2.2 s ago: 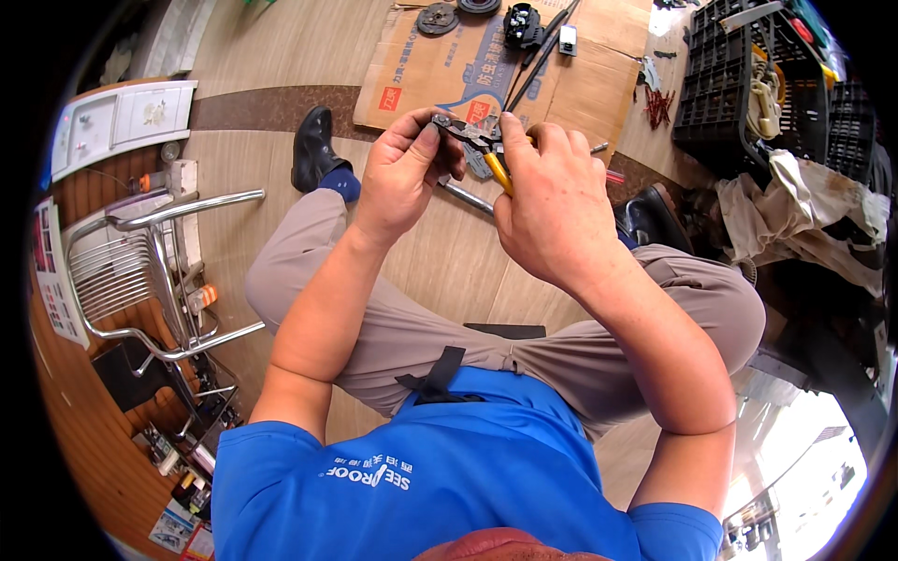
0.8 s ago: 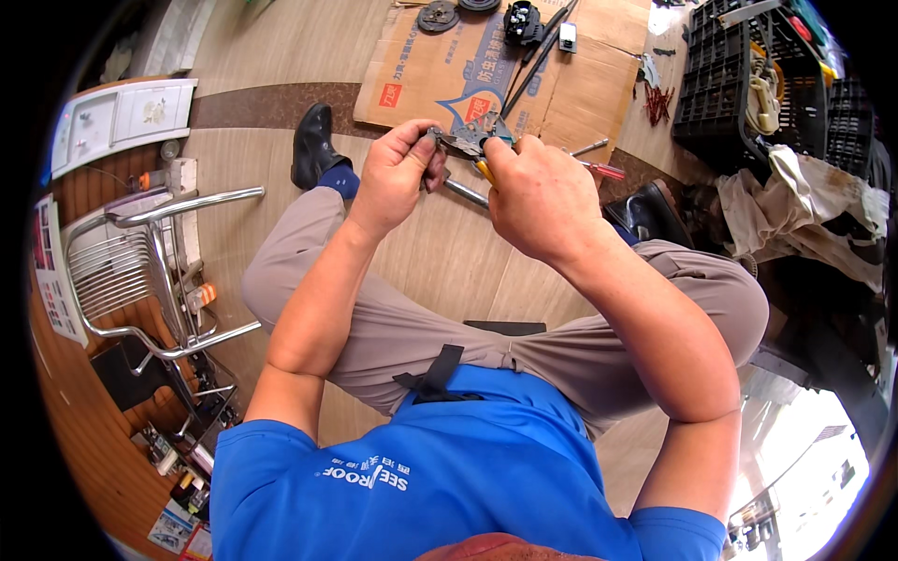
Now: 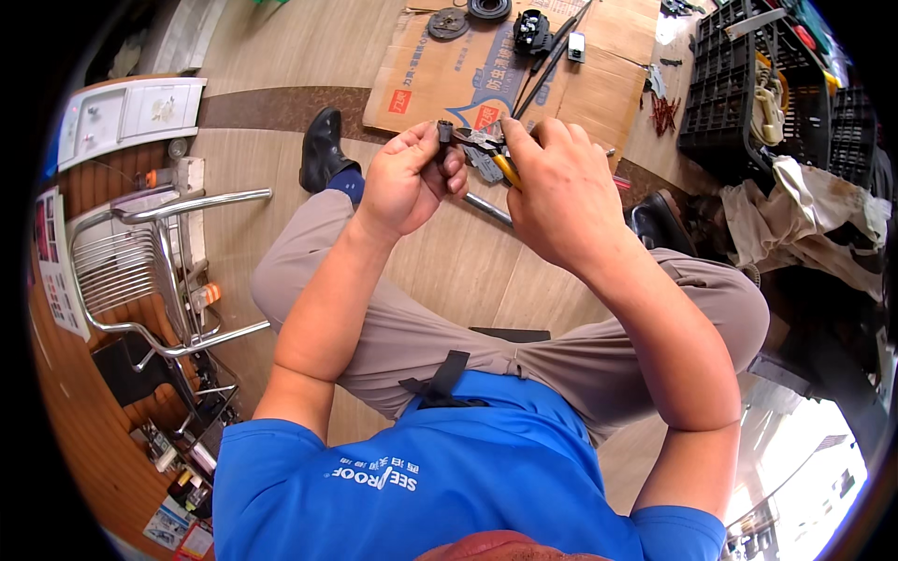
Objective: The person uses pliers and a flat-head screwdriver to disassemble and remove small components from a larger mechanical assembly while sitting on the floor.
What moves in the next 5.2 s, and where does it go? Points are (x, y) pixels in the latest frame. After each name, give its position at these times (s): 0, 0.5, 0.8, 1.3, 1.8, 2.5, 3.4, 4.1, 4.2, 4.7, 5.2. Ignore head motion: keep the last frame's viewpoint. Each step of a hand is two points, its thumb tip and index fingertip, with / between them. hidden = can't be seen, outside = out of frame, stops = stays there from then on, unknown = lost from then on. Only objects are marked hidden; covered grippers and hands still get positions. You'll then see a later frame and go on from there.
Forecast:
yellow-handled cutting pliers: (495, 156) (497, 158) (499, 163) (489, 169) (486, 161) (503, 110) (509, 120) (493, 157) (494, 159) (490, 133) (483, 133)
small black part with silver metal end: (445, 135) (448, 133) (450, 139) (442, 144) (446, 131) (451, 130) (455, 121) (463, 132) (467, 133) (453, 125) (443, 127)
left hand: (431, 127)/(447, 140) (438, 129)/(458, 135) (451, 142)/(464, 138) (449, 151)/(462, 149) (440, 131)/(459, 131) (447, 132)/(465, 131) (449, 124)/(452, 112) (461, 139)/(466, 129) (463, 142)/(470, 136) (445, 122)/(468, 131) (429, 122)/(467, 134)
right hand: (530, 177)/(520, 128) (525, 179)/(523, 140) (529, 185)/(525, 154) (519, 191)/(522, 174) (498, 191)/(489, 184) (501, 121)/(481, 121) (543, 92)/(507, 119) (511, 133)/(477, 151) (509, 139)/(478, 155) (522, 102)/(479, 139) (509, 120)/(487, 144)

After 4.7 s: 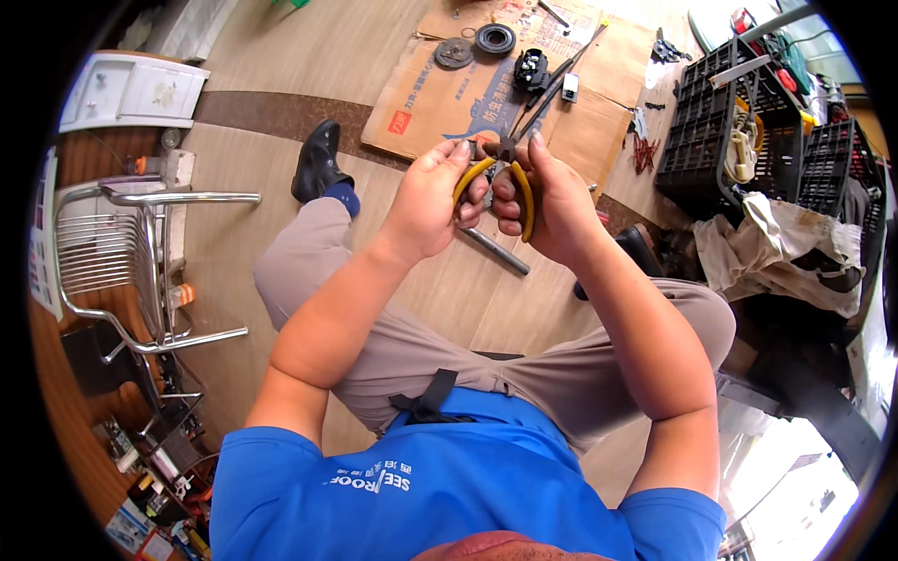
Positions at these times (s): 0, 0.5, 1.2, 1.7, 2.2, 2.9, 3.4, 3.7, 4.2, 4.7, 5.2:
yellow-handled cutting pliers: (504, 160) (498, 159) (520, 139) (570, 137) (507, 172) (516, 169) (527, 159) (523, 162) (500, 175) stops
small black part with silver metal end: (471, 149) (461, 150) (453, 142) (459, 139) (447, 135) (449, 142) (462, 146) (462, 146) (453, 139) (456, 142) (461, 142)
left hand: (465, 145)/(483, 156) (449, 143)/(481, 158) (442, 140)/(463, 144) (445, 137)/(471, 143) (433, 132)/(460, 134) (431, 132)/(465, 143) (444, 144)/(464, 135) (447, 149)/(461, 132) (435, 140)/(455, 124) (451, 152)/(465, 129) (448, 146)/(470, 130)
right hand: (534, 135)/(493, 164) (521, 150)/(500, 169) (513, 161)/(502, 139) (552, 154)/(525, 125) (506, 199)/(524, 147) (504, 194)/(535, 141) (509, 186)/(509, 172) (506, 193)/(508, 180) (520, 214)/(532, 149) (523, 214)/(535, 146) (529, 211)/(538, 143)

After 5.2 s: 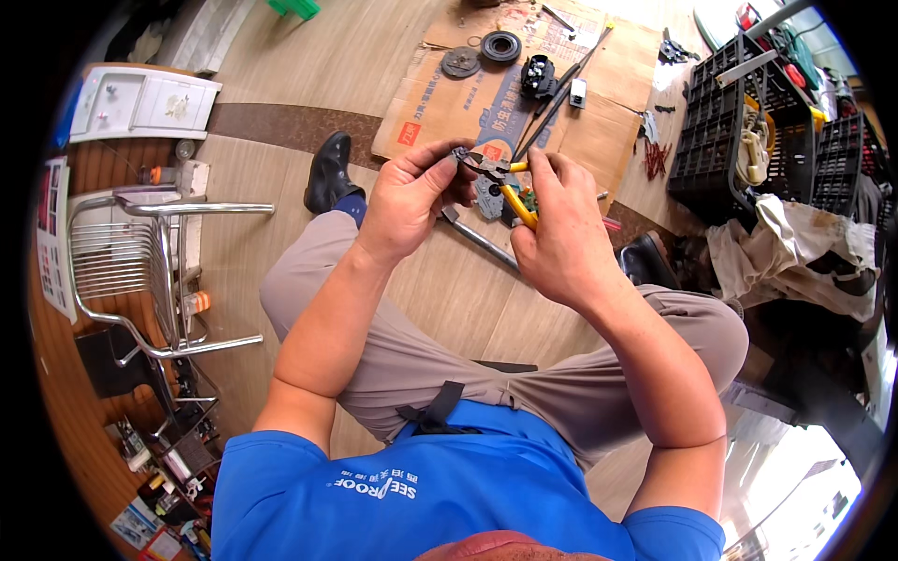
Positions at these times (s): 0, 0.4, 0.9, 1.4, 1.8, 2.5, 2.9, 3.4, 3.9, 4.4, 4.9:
yellow-handled cutting pliers: (505, 184) (507, 185) (506, 187) (505, 188) (503, 189) (499, 198) (499, 204) (503, 209) (498, 213) (497, 198) (503, 196)
small black part with silver metal end: (460, 154) (459, 154) (460, 157) (463, 161) (462, 161) (466, 166) (471, 172) (473, 177) (476, 182) (458, 173) (459, 171)
left hand: (448, 159)/(470, 141) (442, 150)/(475, 146) (442, 152)/(476, 155) (451, 159)/(474, 161) (448, 159)/(473, 159) (457, 161)/(477, 171) (464, 167)/(478, 176) (467, 169)/(474, 186) (474, 177)/(476, 190) (444, 160)/(466, 180) (441, 158)/(471, 167)
right hand: (531, 222)/(538, 153) (531, 222)/(541, 155) (532, 224)/(538, 157) (542, 224)/(537, 157) (538, 230)/(531, 161) (525, 234)/(518, 174) (517, 239)/(513, 180) (519, 242)/(517, 198) (512, 243)/(515, 224) (507, 227)/(520, 194) (520, 223)/(535, 171)

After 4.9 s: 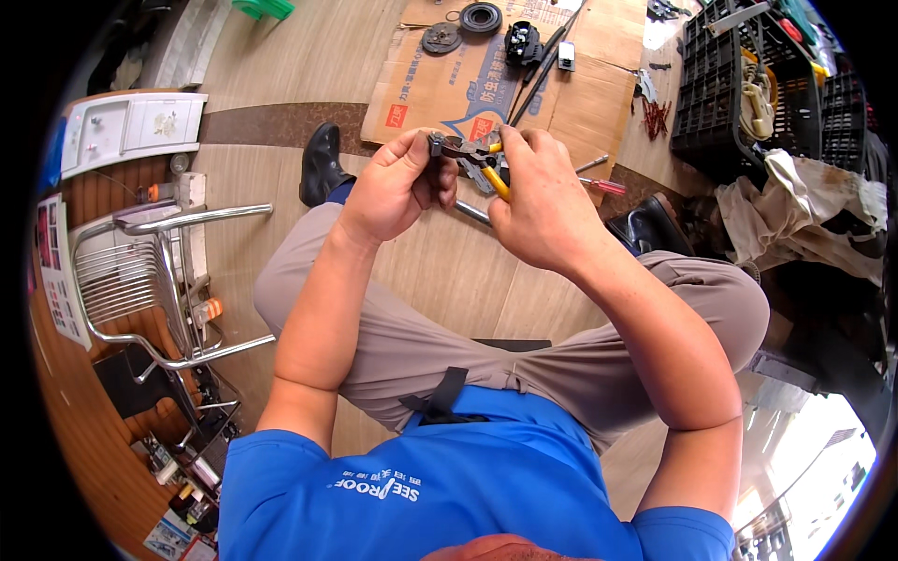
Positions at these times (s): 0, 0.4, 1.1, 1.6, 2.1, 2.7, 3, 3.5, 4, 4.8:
yellow-handled cutting pliers: (485, 165) (485, 172) (488, 187) (488, 142) (492, 142) (516, 128) (500, 139) (502, 139) (510, 131) (493, 151)
small black part with silver metal end: (435, 144) (439, 149) (449, 160) (430, 143) (463, 157) (469, 152) (463, 150) (462, 153) (461, 151) (434, 136)
left hand: (413, 134)/(448, 139) (429, 144)/(454, 147) (441, 152)/(457, 165) (412, 129)/(444, 150) (441, 139)/(476, 162) (447, 146)/(477, 157) (443, 145)/(472, 152) (455, 157)/(462, 142) (456, 158)/(463, 138) (427, 144)/(434, 129)
right hand: (506, 193)/(518, 136) (509, 200)/(516, 146) (518, 209)/(517, 193) (497, 179)/(509, 163) (472, 166)/(486, 162) (490, 150)/(486, 151) (479, 158)/(486, 150) (486, 161)/(498, 157) (488, 158)/(492, 155) (481, 175)/(494, 141)

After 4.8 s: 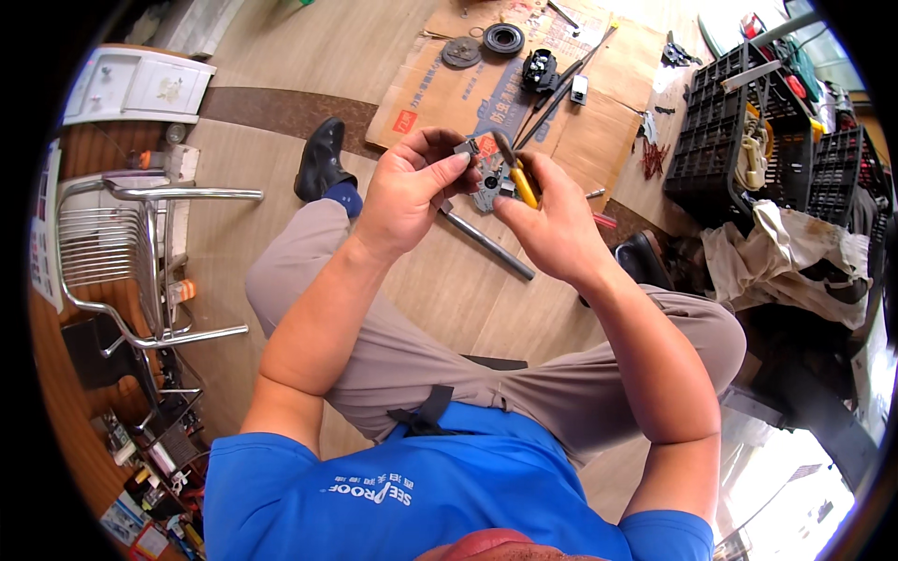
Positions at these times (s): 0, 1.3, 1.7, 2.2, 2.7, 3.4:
yellow-handled cutting pliers: (516, 173) (507, 181) (509, 186) (512, 179) (512, 171) (522, 154)
small black part with silver metal end: (464, 149) (456, 148) (456, 154) (454, 152) (473, 165) (474, 154)
left hand: (457, 156)/(466, 142) (454, 156)/(470, 135) (458, 164)/(458, 141) (460, 164)/(460, 142) (478, 179)/(483, 152) (465, 154)/(488, 152)
right hand: (504, 194)/(516, 163) (512, 206)/(523, 165) (514, 208)/(525, 163) (517, 208)/(530, 182) (515, 201)/(527, 172) (518, 193)/(529, 156)

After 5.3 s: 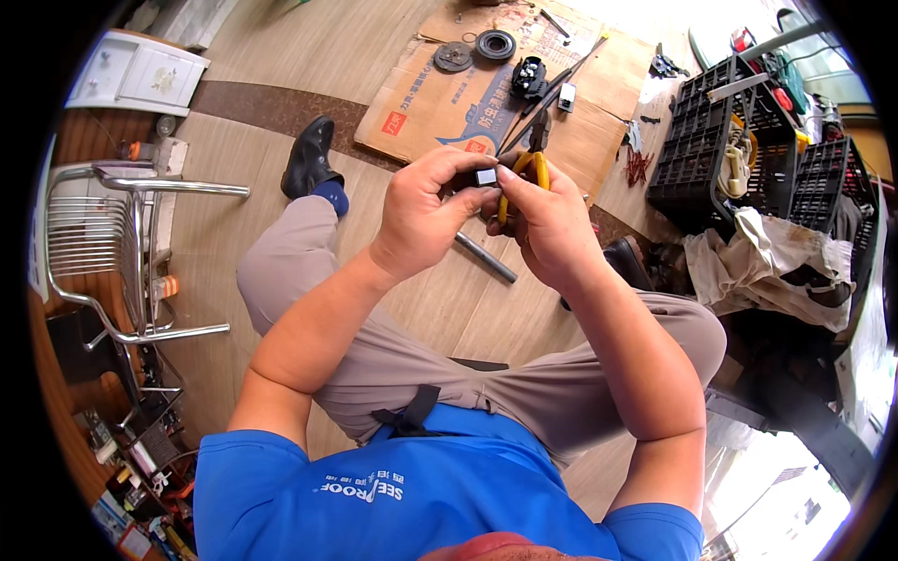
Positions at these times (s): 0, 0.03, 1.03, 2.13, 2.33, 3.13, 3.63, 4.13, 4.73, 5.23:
yellow-handled cutting pliers: (532, 158) (532, 159) (543, 175) (506, 259) (500, 254) (513, 262) stops
small black part with silver metal end: (480, 178) (480, 178) (461, 156) (417, 117) (411, 112) (409, 121) (435, 109) (407, 122) (416, 147) (428, 162)
L-shaped steel wrench: (575, 200) (575, 200) (575, 200) (575, 200) (575, 200) (557, 205) (573, 173) (449, 62) (372, 197) (364, 177)
red-handled screwdriver: (552, 215) (552, 215) (552, 215) (552, 215) (552, 215) (552, 215) (569, 255) (421, 370) stops
left hand: (486, 194)/(491, 166) (485, 194)/(491, 166) (442, 149)/(478, 149) (396, 109)/(424, 95) (392, 108)/(421, 98) (393, 114)/(415, 112) (413, 94)/(445, 107) (386, 97)/(410, 138) (411, 119)/(414, 167) (423, 126)/(423, 174)
right hand: (502, 168)/(498, 164) (501, 169)/(498, 165) (548, 143)/(503, 162) (521, 269)/(528, 251) (512, 263)/(523, 246) (578, 203)/(577, 201) (573, 181)/(571, 189) (479, 155)/(498, 160) (481, 210)/(480, 187) (467, 200)/(468, 186)

